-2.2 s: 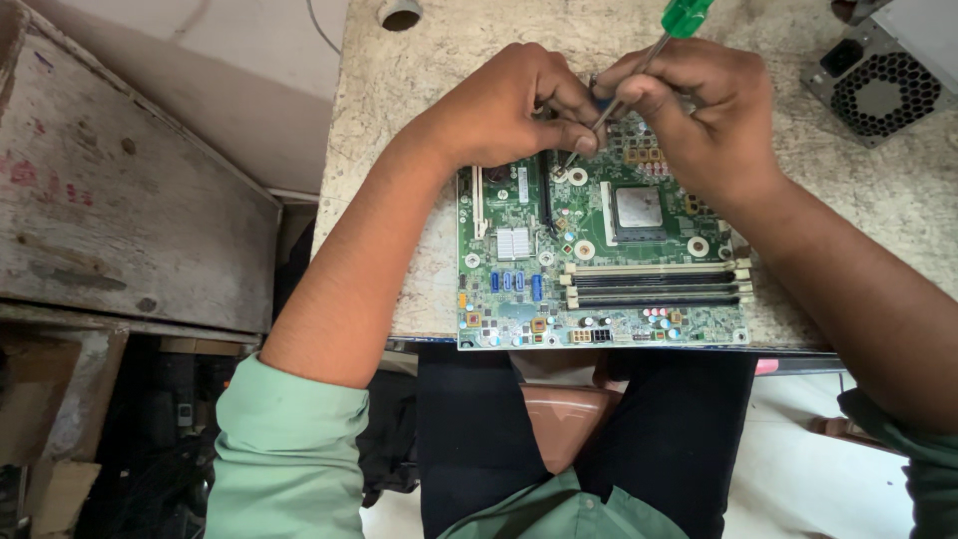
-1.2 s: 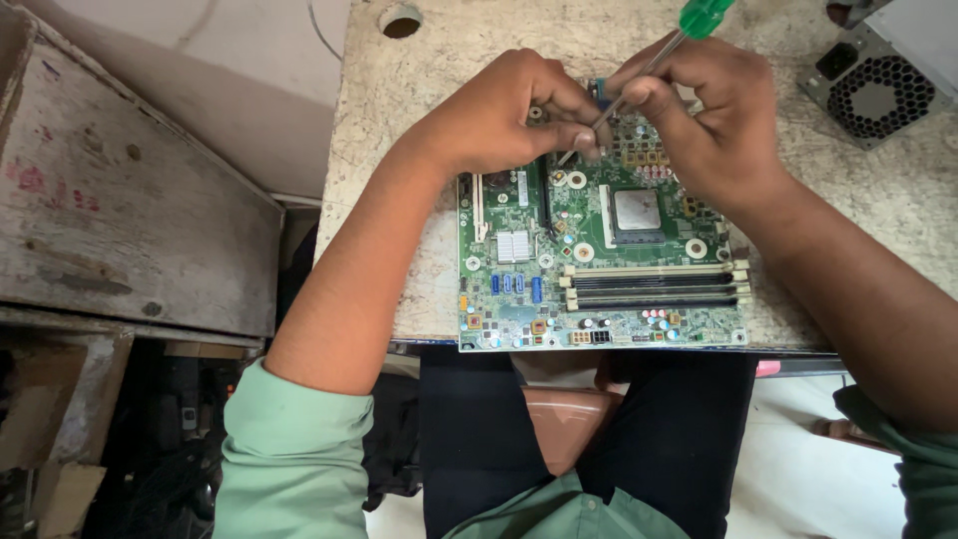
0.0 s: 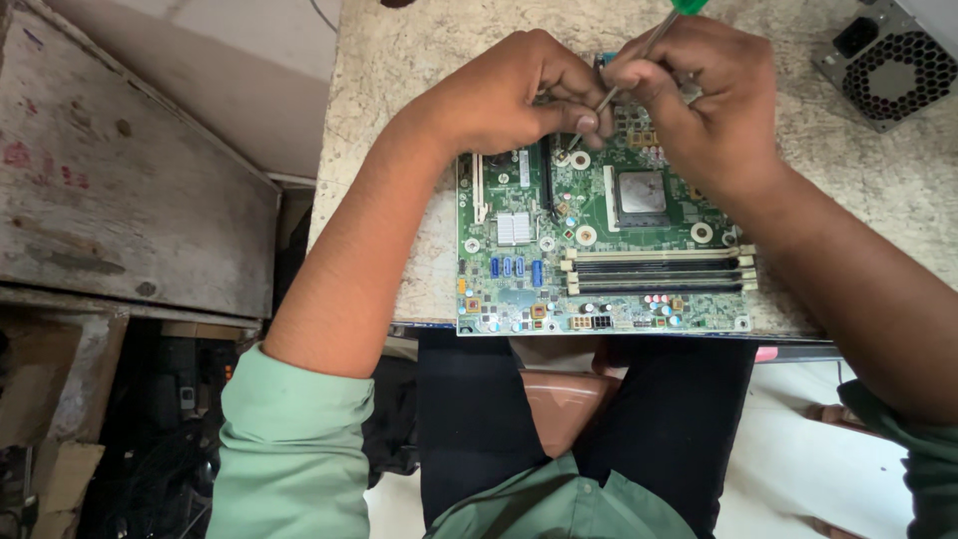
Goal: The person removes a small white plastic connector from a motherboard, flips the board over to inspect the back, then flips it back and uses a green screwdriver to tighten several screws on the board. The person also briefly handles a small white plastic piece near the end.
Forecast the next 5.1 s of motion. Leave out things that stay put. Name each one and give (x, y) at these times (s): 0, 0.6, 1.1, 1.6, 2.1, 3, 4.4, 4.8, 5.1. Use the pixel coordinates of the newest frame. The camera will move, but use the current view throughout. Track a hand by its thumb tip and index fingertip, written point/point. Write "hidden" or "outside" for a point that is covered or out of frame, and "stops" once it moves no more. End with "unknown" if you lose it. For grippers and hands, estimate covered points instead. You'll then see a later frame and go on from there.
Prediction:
green-handled screwdriver: (663, 27) (658, 34) (664, 30) (656, 45) outside (667, 41) (523, 92) (543, 144) (560, 144)
left hand: (594, 127)/(599, 126) (594, 126)/(599, 130) (598, 123)/(604, 129) (598, 127)/(612, 126) (553, 34)/(561, 28) (535, 51)/(533, 48) (563, 54)/(552, 49) (560, 51)/(553, 43) (555, 47)/(547, 39)
right hand: (629, 64)/(622, 79) (623, 70)/(620, 81) (622, 72)/(620, 85) (612, 77)/(611, 87) (716, 12)/(689, 47) (633, 82)/(634, 99) (583, 145)/(572, 110) (572, 181)/(565, 148) (603, 170)/(573, 157)

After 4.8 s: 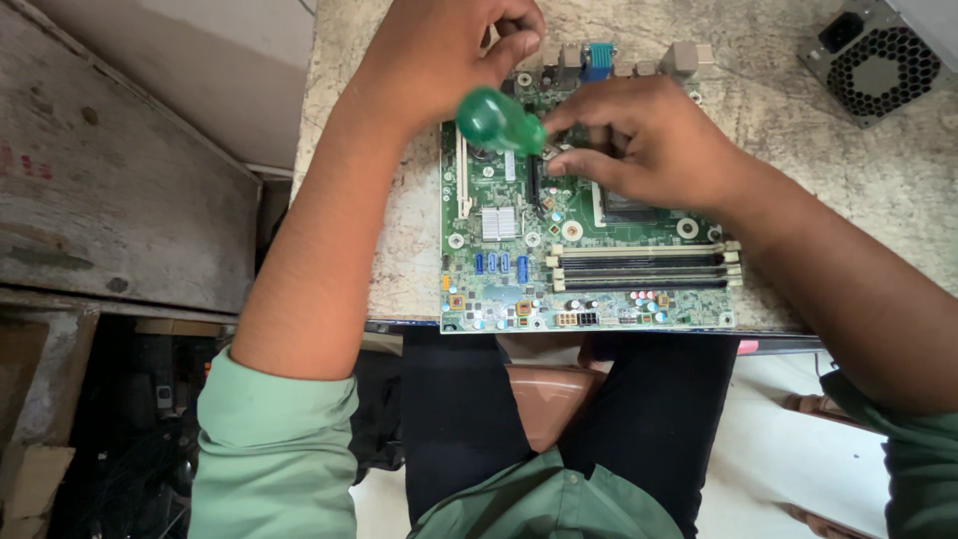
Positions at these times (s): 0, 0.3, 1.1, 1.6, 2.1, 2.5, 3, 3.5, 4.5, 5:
green-handled screwdriver: (527, 136) (544, 137) (709, 120) (640, 25) (535, 151) (608, 158) (598, 26) (649, 158) (679, 150) (591, 79)
left hand: (544, 40)/(537, 31) (539, 36)/(531, 27) (532, 42)/(524, 35) (538, 44)/(524, 37) (533, 49)/(521, 41) (533, 50)/(522, 40) (531, 54)/(521, 41) (531, 58)/(520, 41) (526, 62)/(518, 46) (521, 63)/(513, 45)
right hand: (556, 174)/(549, 141) (588, 163)/(557, 150) (612, 169)/(601, 106) (610, 104)/(615, 102) (632, 122)/(580, 126) (614, 156)/(571, 156) (606, 99)/(592, 93) (599, 147)/(578, 150) (582, 193)/(586, 179) (584, 183)/(567, 138)

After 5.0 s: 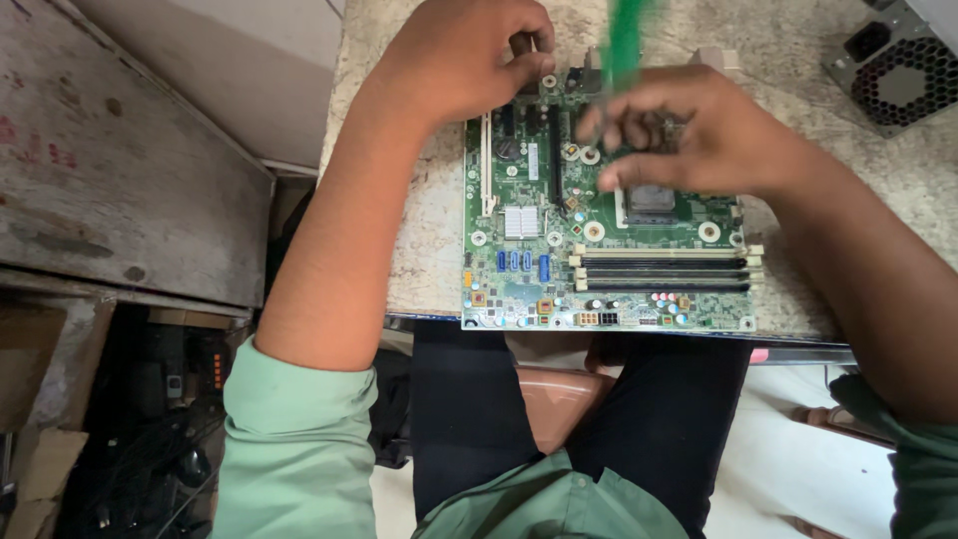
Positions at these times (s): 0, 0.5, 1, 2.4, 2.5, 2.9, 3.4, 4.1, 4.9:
green-handled screwdriver: (617, 82) (625, 25) (709, 134) (619, 171) (707, 152) (610, 26) (753, 73) (739, 133) (630, 54)
left hand: (546, 65)/(539, 47) (542, 66)/(536, 48) (542, 90)/(538, 52) (540, 116)/(542, 56) stops
right hand: (606, 185)/(590, 141) (619, 113)/(609, 74) (607, 172)/(611, 160) (613, 193)/(592, 158) (622, 182)/(617, 164) (610, 133)/(588, 80) (614, 147)/(607, 115) (614, 144)/(591, 118) (626, 108)/(611, 85)

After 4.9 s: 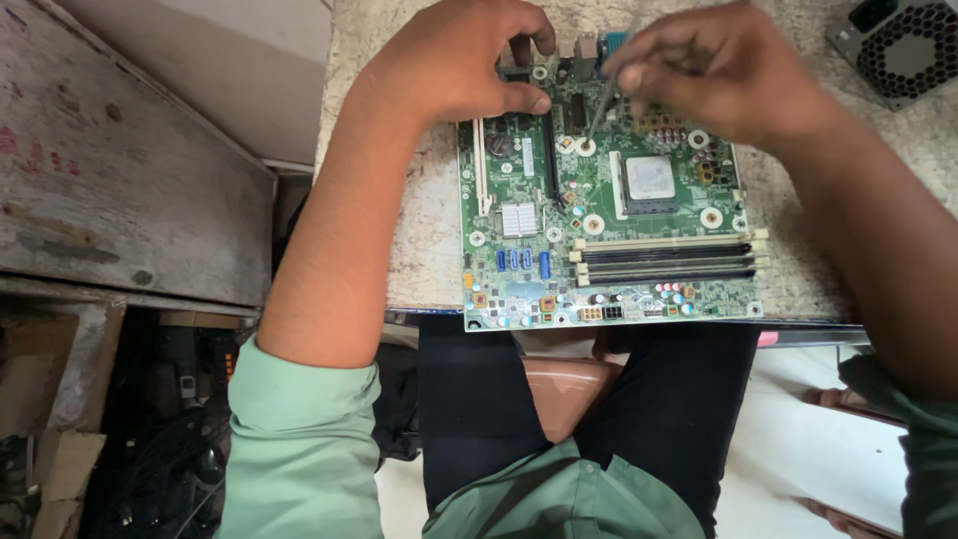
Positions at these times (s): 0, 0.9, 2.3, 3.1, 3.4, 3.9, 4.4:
green-handled screwdriver: (627, 37) (573, 70) (541, 49) (662, 97) (632, 167) (724, 124) (534, 131)
right hand: (625, 94)/(609, 71) (598, 143)/(567, 101) (600, 166)/(566, 126) (583, 169)/(538, 111) (608, 174)/(581, 144) (637, 169)/(615, 148) (641, 183)/(584, 106)

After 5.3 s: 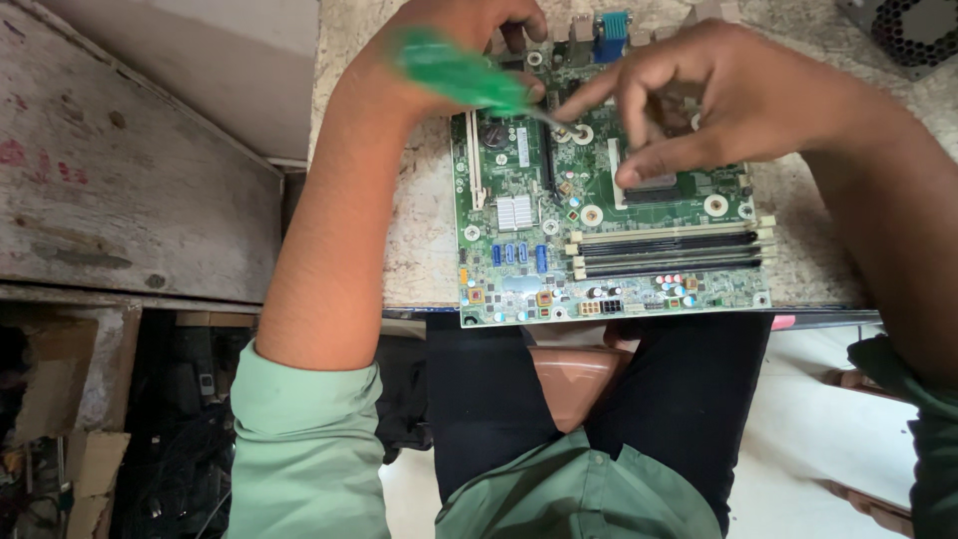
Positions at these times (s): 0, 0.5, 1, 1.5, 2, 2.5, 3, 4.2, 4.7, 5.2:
green-handled screwdriver: (533, 111) (757, 57) outside outside outside outside outside outside outside outside
green motherboard: (605, 186) (604, 187) (598, 188) (596, 189) (599, 181) (622, 157) (619, 156) (611, 158) stops
left hand: (529, 96)/(536, 29) (538, 96)/(534, 32) (542, 100)/(532, 31) (585, 77)/(566, 30) (591, 29)/outside (609, 3)/outside (611, 6)/outside outside (617, 2)/outside (618, 5)/outside
right hand: (629, 176)/(645, 155) (614, 144)/(601, 122) (683, 7)/(657, 83) (665, 28)/(661, 80) outside outside outside outside/(764, 1) outside/(763, 16) outside/(766, 8)

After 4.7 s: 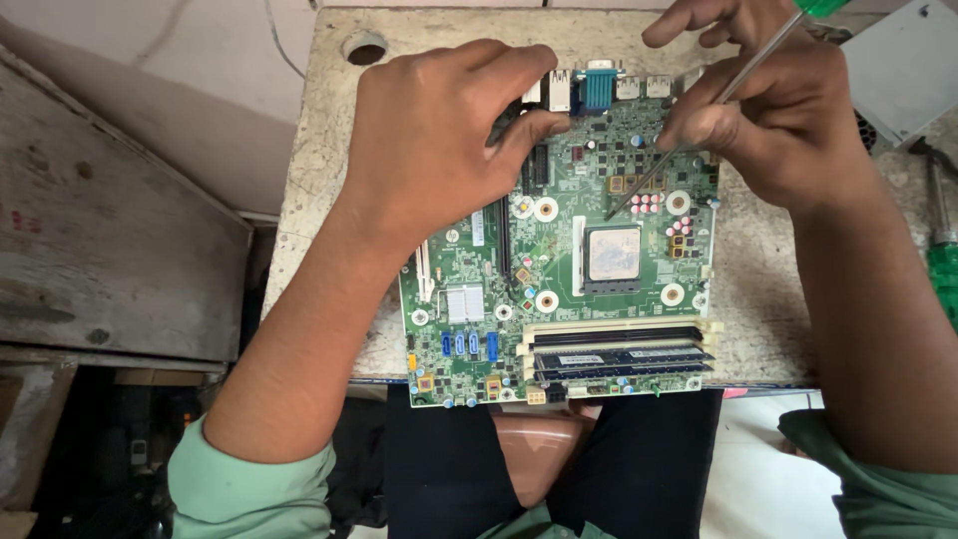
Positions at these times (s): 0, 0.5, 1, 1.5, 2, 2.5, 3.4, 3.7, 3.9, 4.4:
green-handled screwdriver: (778, 37) (788, 37) (784, 34) (772, 43) (767, 38) (775, 44) (692, 117) (679, 126) (676, 118) (652, 134)
left hand: (561, 124)/(549, 64) (562, 126)/(548, 69) (561, 125)/(550, 68) (561, 128)/(550, 69) (561, 126)/(549, 68) (555, 129)/(551, 68) (553, 127)/(545, 75) (550, 129)/(543, 80) stops
right hand: (692, 135)/(678, 145) (697, 124)/(681, 138) (694, 126)/(678, 142) (685, 132)/(681, 141) (690, 128)/(678, 131) (694, 124)/(680, 125) (635, 188)/(661, 167) (618, 198)/(636, 178) (613, 186)/(635, 172) (606, 211)/(638, 180)

